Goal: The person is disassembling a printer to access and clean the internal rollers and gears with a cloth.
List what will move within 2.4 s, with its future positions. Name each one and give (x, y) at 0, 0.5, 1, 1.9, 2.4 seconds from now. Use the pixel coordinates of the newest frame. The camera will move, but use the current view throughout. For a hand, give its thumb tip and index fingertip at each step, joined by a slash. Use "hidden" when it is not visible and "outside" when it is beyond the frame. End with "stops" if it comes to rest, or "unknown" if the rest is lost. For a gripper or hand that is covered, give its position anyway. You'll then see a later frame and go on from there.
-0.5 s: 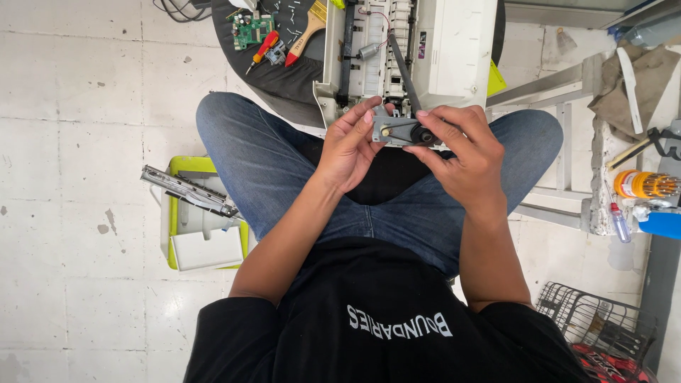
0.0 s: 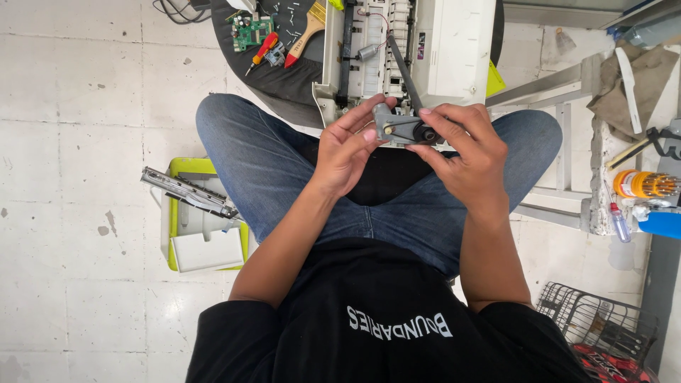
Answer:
gray metal gear bracket with black pulley and belt: (409, 130) (410, 131) (413, 130) (397, 128) (374, 128)
left hand: (377, 129)/(382, 95) (381, 131)/(383, 96) (382, 133)/(380, 97) (364, 131)/(363, 100) (342, 127)/(343, 98)
right hand: (411, 134)/(422, 107) (410, 136)/(422, 109) (414, 138)/(428, 110) (436, 154)/(490, 119) (649, 212)/(655, 212)

